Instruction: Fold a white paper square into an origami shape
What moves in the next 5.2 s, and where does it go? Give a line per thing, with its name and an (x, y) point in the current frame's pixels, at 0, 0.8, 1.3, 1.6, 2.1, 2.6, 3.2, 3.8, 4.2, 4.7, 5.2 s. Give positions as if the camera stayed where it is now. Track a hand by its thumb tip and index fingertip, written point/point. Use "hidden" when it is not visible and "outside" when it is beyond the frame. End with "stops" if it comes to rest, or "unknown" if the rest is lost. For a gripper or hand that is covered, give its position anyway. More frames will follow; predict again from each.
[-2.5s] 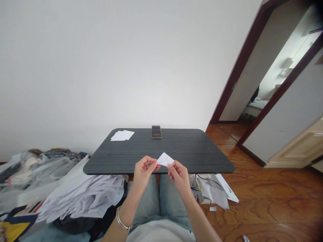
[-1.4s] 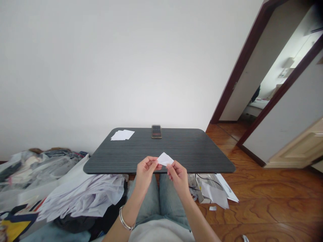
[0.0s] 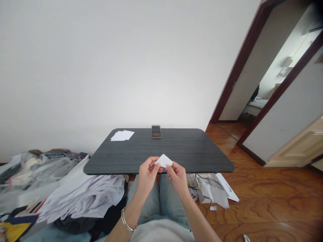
folded white origami paper: (164, 161) (161, 161) (161, 161) (162, 162) (162, 162) (161, 162) (162, 164) (162, 163) (161, 164) (163, 169) (163, 173)
left hand: (162, 163)/(161, 159) (160, 163)/(158, 158) (163, 166)/(158, 158) (161, 164)/(158, 156) (156, 162)/(155, 151) (164, 167)/(159, 156) (161, 167)/(157, 154) (155, 162)/(154, 152) (157, 163)/(157, 162) (159, 167)/(159, 166) (161, 169)/(160, 169)
right hand: (166, 165)/(167, 172) (164, 167)/(167, 174) (164, 167)/(166, 174) (164, 167)/(167, 174) (165, 167)/(169, 174) (164, 168)/(167, 175) (164, 169)/(166, 174) (164, 169)/(167, 176) (164, 168)/(164, 165) (166, 167)/(166, 166) (165, 170)/(164, 171)

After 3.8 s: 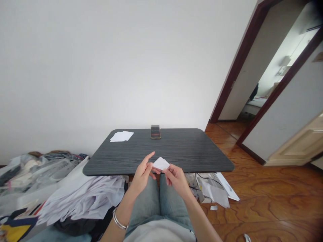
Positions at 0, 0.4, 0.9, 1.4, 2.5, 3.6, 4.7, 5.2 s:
folded white origami paper: (161, 163) (160, 164) (162, 169) (162, 173) (163, 167) stops
left hand: (155, 162)/(154, 153) (156, 163)/(156, 162) (159, 167)/(158, 166) (160, 168)/(160, 169) (155, 171)/(162, 172) (162, 164)/(161, 166) stops
right hand: (163, 168)/(166, 176) (163, 168)/(163, 165) (165, 167)/(165, 166) (164, 169)/(163, 171) (167, 167)/(165, 173) (164, 165)/(163, 167) stops

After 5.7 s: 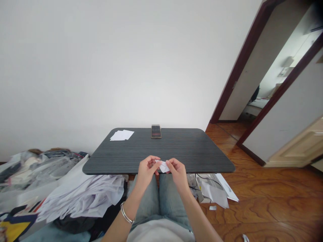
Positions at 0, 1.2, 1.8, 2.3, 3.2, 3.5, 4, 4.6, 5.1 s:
right hand: (166, 161)/(166, 167) (163, 169)/(163, 166) (165, 167)/(163, 166) (167, 169)/(163, 169) (167, 170)/(163, 171) (166, 169)/(163, 171) (165, 164)/(163, 169) (163, 164)/(163, 170) (162, 165)/(163, 170)

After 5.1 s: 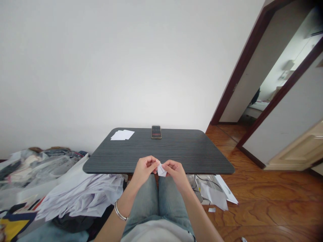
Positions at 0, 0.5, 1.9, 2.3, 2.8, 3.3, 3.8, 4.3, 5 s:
left hand: (162, 162)/(160, 166) (161, 162)/(160, 162) (162, 161)/(159, 166) (161, 160)/(159, 165) (161, 161)/(160, 166) (163, 165)/(161, 156) (165, 166)/(166, 161) (165, 167)/(166, 163) (164, 167)/(163, 165)

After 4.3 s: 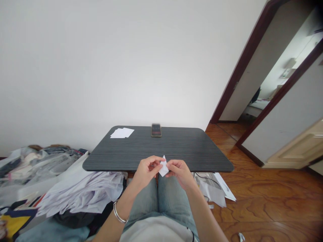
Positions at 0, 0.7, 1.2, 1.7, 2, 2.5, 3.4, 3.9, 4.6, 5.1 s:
left hand: (164, 165)/(166, 162) (164, 165)/(163, 163) (164, 165)/(162, 162) (165, 161)/(163, 166) (162, 161)/(164, 165) (163, 161)/(164, 165) (161, 159)/(160, 164) (160, 158)/(159, 163) (162, 162)/(161, 166) (159, 158)/(161, 164)

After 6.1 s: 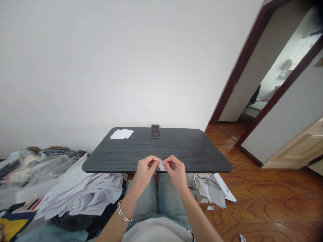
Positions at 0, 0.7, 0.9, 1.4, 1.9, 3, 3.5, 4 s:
folded white origami paper: (161, 165) (160, 165) (161, 165) (160, 165) (158, 160) (158, 156) (157, 157) (156, 160)
left hand: (160, 159)/(161, 162) (154, 157)/(159, 161) (158, 159)/(158, 162) (154, 156)/(158, 162) (157, 160)/(155, 164) (156, 156)/(155, 160) (157, 154)/(156, 159) (159, 153)/(157, 156)
right hand: (164, 162)/(164, 166) (165, 162)/(164, 166) (165, 162)/(164, 166) (165, 162)/(164, 167) (161, 161)/(162, 164) (160, 156)/(160, 159) stops

